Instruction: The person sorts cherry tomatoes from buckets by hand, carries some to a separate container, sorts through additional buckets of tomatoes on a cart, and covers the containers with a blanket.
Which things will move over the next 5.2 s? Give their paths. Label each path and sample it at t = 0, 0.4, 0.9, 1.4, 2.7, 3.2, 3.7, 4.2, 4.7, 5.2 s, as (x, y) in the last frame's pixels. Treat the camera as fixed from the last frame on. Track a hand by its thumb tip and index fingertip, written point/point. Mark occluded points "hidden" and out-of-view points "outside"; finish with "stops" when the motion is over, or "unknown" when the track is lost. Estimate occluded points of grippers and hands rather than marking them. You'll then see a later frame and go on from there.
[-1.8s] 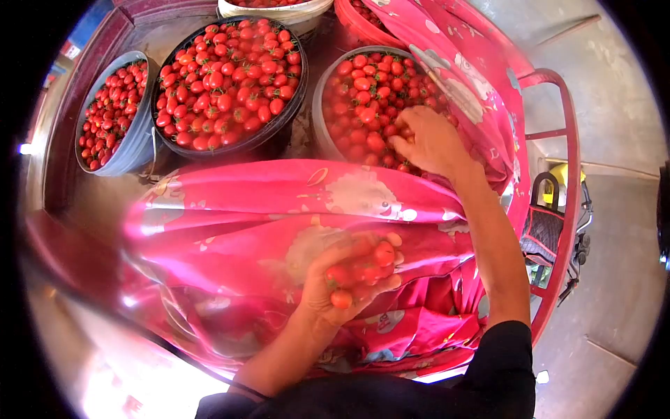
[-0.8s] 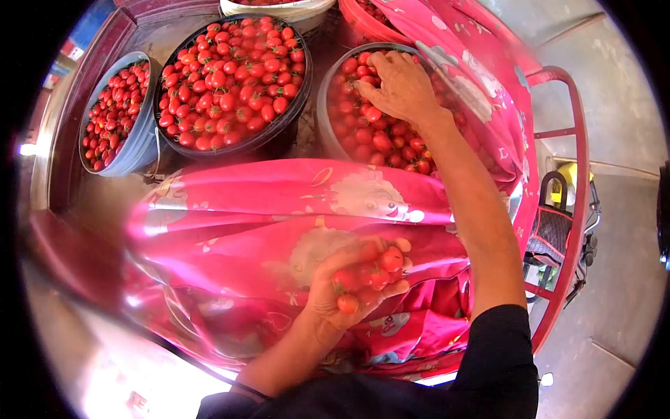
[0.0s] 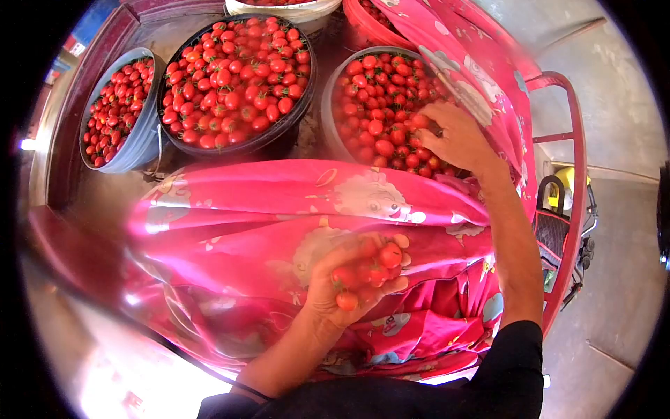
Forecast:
handful of red cherry tomatoes: (367, 273) (369, 273) (367, 272) (369, 272) (370, 272) (367, 272) (368, 271) (367, 272) (359, 257) (359, 258)
left hand: (347, 238)/(377, 237) (359, 240)/(383, 246) (357, 241)/(381, 242) (358, 242)/(384, 243) (350, 239)/(380, 239) (347, 239)/(376, 238) (348, 238)/(378, 239) (346, 238)/(377, 237) (334, 229)/(365, 223) (332, 227)/(364, 224)
right hand: (422, 134)/(427, 121) (444, 124)/(442, 106) (428, 94)/(423, 78) (401, 100)/(415, 99) (395, 126)/(398, 111) (442, 131)/(438, 117) (436, 111)/(434, 96) (387, 98)/(385, 84) (398, 259)/(398, 240) (439, 153)/(438, 136)

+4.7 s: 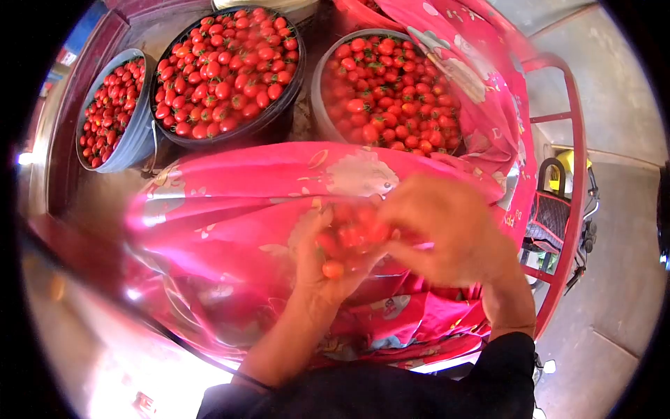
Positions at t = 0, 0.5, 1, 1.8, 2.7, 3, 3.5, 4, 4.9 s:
right hand: (389, 236)/(388, 215) (431, 130)/(429, 113) (385, 82)/(401, 77) (372, 90)/(393, 89) (381, 89)/(391, 98) (372, 73)/(380, 85) (383, 47)/(385, 56) (406, 120)/(410, 110) (408, 103)/(409, 88)

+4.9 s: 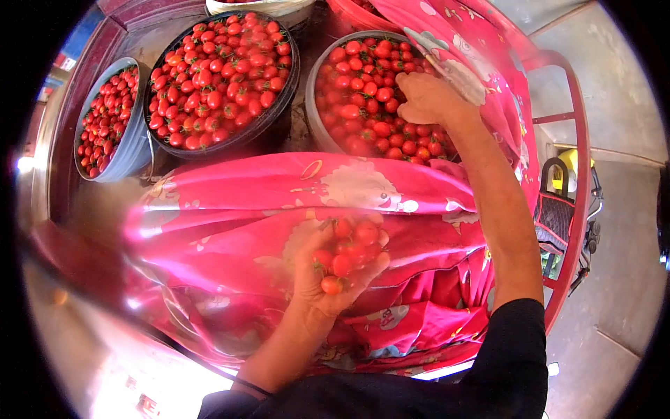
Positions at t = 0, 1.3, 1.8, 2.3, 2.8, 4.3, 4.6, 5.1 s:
right hand: (406, 107)/(408, 91) (396, 121)/(406, 103) (389, 108)/(395, 106) (374, 56)/(377, 61) (433, 151)/(444, 118) (369, 164)/(371, 142) (370, 150)/(373, 137) (413, 104)/(417, 89)

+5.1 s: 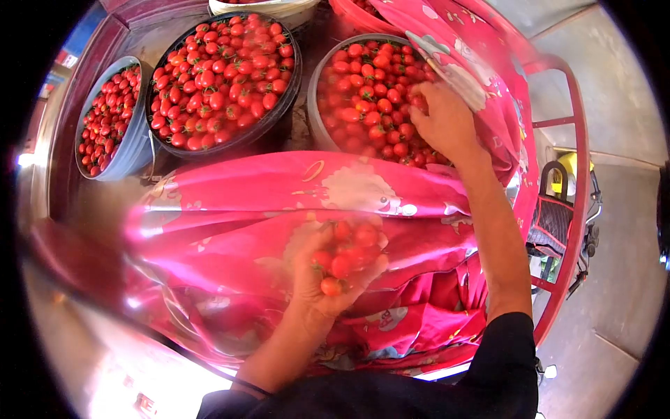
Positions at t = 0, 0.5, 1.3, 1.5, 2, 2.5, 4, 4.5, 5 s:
right hand: (414, 108)/(418, 92) (411, 93)/(412, 88) (400, 83)/(404, 68) (384, 103)/(392, 84) (371, 88)/(374, 79) (407, 79)/(408, 73) (455, 150)/(458, 132) (419, 122)/(423, 102) (400, 153)/(402, 123)

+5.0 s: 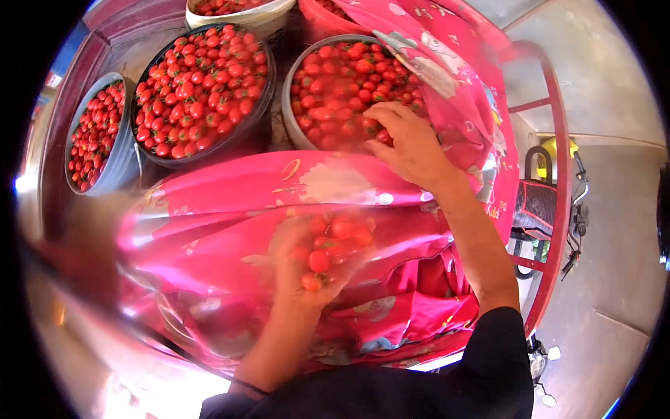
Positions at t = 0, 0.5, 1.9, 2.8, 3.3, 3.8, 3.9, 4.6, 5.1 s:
handful of red cherry tomatoes: (331, 247) (333, 245) (328, 244) (327, 245) (323, 246) (320, 250) (302, 259) (128, 410) (123, 415)
left hand: (299, 217)/(329, 213) (297, 214)/(347, 217) (293, 214)/(324, 211) (294, 216)/(324, 214) (295, 217)/(322, 213) (286, 217)/(313, 219) (266, 222)/(299, 227) (110, 403)/(109, 395) (117, 412)/(115, 410)
right hand: (372, 145)/(371, 117) (389, 143)/(393, 117) (386, 83)/(383, 77) (352, 134)/(347, 110) (347, 94)/(357, 82) (406, 171)/(411, 148) (421, 227)/(426, 207) (222, 385)/(217, 376) (109, 370)/(106, 361)

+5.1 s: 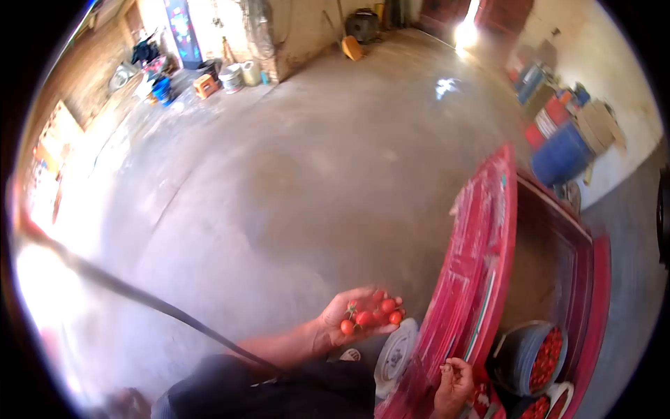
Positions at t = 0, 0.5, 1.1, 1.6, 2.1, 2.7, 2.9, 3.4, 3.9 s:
handful of red cherry tomatoes: (372, 313) (350, 219) (301, 114) (275, 60) (258, 43) (233, 36) (232, 34) (225, 44) (225, 61)
left hand: (373, 288)/(383, 297) (341, 202)/(350, 205) (294, 111)/(299, 107) (269, 59)/(274, 58) (252, 46)/(255, 42) (230, 38)/(232, 35) (228, 37)/(230, 34) (222, 45)/(223, 44) (221, 61)/(224, 63)
right hand: (449, 368)/(452, 362) (422, 237)/(423, 233) (368, 146)/(370, 147) (375, 145)/(376, 149) (322, 61)/(323, 62) (292, 65)/(293, 67) (285, 58)/(286, 59) (276, 48)/(276, 49) (252, 53)/(253, 55)

